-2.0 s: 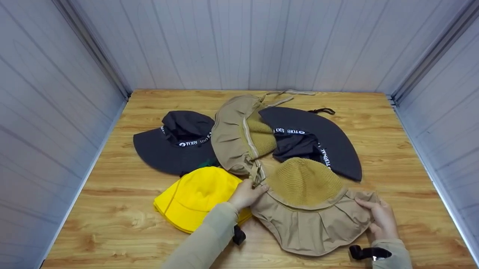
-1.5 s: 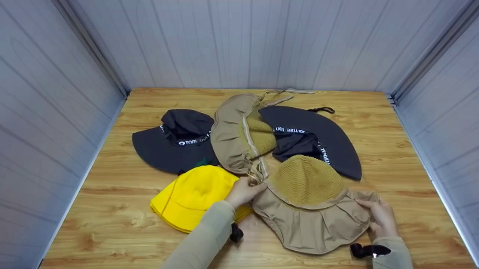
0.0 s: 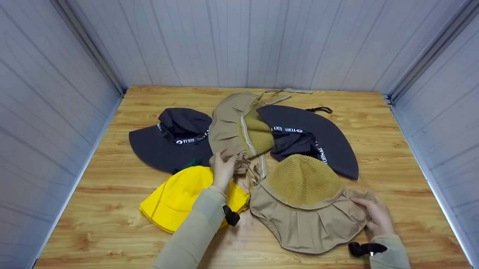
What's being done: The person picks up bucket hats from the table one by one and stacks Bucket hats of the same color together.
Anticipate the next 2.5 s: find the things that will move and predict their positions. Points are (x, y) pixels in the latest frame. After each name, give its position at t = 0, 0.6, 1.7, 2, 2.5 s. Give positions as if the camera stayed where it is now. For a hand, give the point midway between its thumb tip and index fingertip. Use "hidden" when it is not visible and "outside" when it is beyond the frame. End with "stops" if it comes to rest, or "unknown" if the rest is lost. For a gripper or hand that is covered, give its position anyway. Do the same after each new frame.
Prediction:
left hand: (229, 150) (215, 156) (228, 152) (226, 152) (223, 148)
right hand: (353, 194) (352, 193) (352, 194) (352, 190) (349, 170)

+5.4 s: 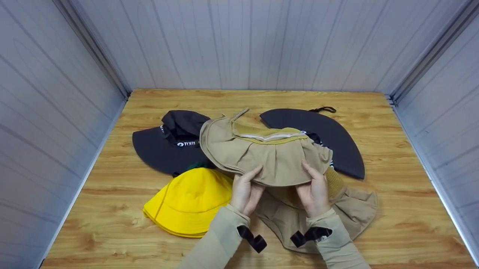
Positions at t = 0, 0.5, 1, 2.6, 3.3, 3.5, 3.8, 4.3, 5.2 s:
tan bucket hat with woven crown: (264, 151) (266, 151) (271, 153) (283, 157) (294, 169) (296, 173) (299, 177) (308, 184) (312, 196)
left hand: (254, 158) (251, 154) (246, 153) (244, 153) (233, 141) (238, 143) (244, 151) (258, 164) (266, 178)
right hand: (303, 155) (304, 156) (308, 159) (318, 161) (331, 169) unknown

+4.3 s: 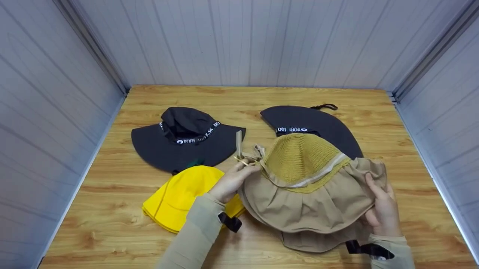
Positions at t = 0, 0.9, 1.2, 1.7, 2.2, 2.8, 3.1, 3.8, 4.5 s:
tan bucket hat with woven crown: (308, 183) (313, 195) (312, 196) (309, 202) stops
left hand: (258, 162) (266, 177) (267, 176) (264, 185) (259, 172) (266, 168) (279, 186) (276, 191) unknown

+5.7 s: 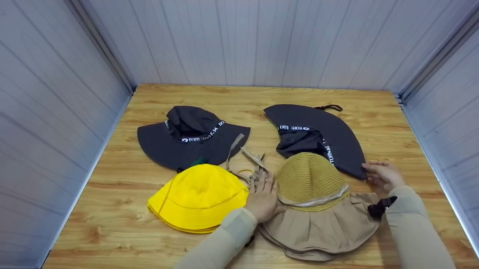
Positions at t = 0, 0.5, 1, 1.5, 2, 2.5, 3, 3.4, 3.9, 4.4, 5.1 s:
black bucket hat with lettered band: (318, 137) (316, 136) (314, 134) (312, 130) (305, 129) (297, 132) (292, 134) (293, 137) (294, 138) (298, 142) (297, 146)
left hand: (279, 193) (279, 193) (279, 193) (279, 193) (279, 193) (279, 193) (282, 181) (280, 163) (274, 161) (263, 159) (258, 157)
right hand: (361, 163) (352, 160) (355, 144) (356, 137) (342, 140) (322, 152) (302, 160) (294, 164) (293, 165) (306, 155) (312, 155)

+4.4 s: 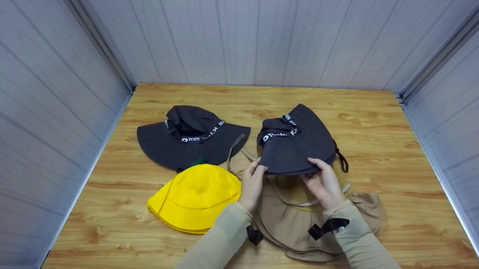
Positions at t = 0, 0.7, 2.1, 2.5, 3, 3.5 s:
black bucket hat with lettered band: (298, 142) (297, 146) (285, 147) (284, 148) (281, 147) (280, 144)
left hand: (263, 159) (258, 157) (268, 157) (263, 157) (255, 154) (247, 151)
right hand: (306, 155) (312, 156) (291, 160) (295, 158) (307, 155) (314, 150)

